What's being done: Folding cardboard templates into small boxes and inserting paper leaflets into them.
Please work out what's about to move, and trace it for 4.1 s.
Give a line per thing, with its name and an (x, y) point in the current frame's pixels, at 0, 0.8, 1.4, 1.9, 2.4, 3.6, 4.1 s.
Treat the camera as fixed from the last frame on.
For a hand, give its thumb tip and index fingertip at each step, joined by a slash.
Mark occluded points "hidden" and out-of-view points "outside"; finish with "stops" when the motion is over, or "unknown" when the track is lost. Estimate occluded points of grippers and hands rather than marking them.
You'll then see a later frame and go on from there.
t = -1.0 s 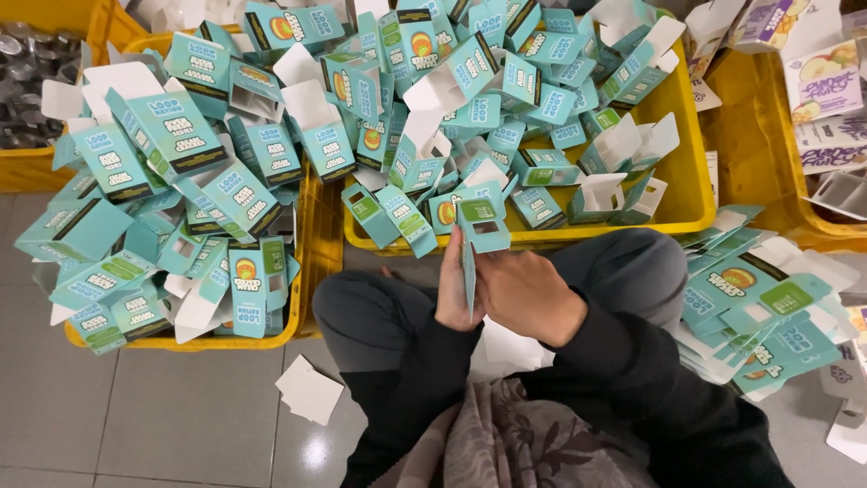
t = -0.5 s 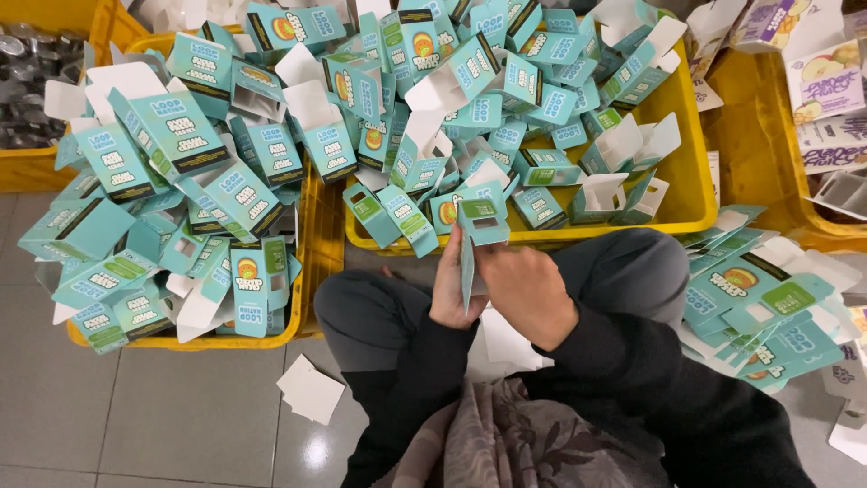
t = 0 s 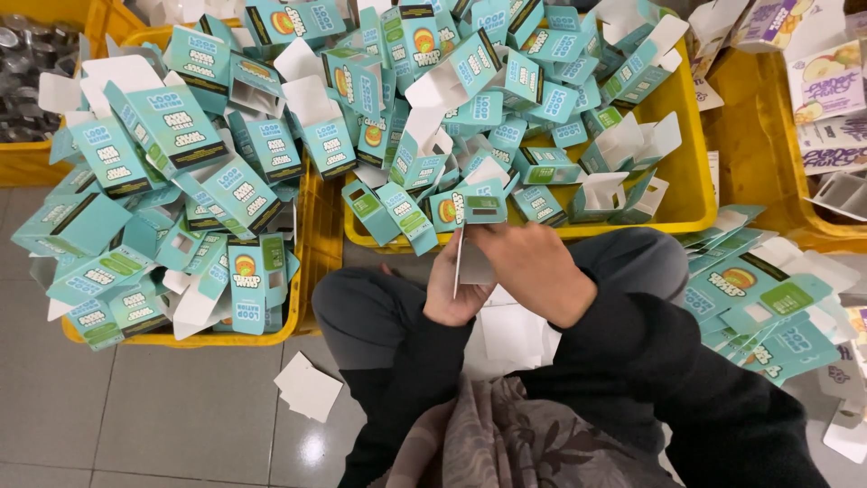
teal cardboard box: (474, 249) (470, 246) (471, 246) (486, 260) (489, 259) (598, 139) (598, 139)
left hand: (460, 227)/(475, 238) (458, 237)/(481, 236) (445, 225)/(474, 231) (448, 238)/(439, 222) (451, 239)/(449, 229) (448, 245)/(458, 220) (458, 245)/(466, 220)
right hand: (498, 235)/(478, 237) (492, 239)/(472, 245) (491, 281)/(468, 252) (490, 310)/(475, 275) (485, 291)/(499, 294) (712, 265)/(773, 264) (718, 257)/(732, 269)

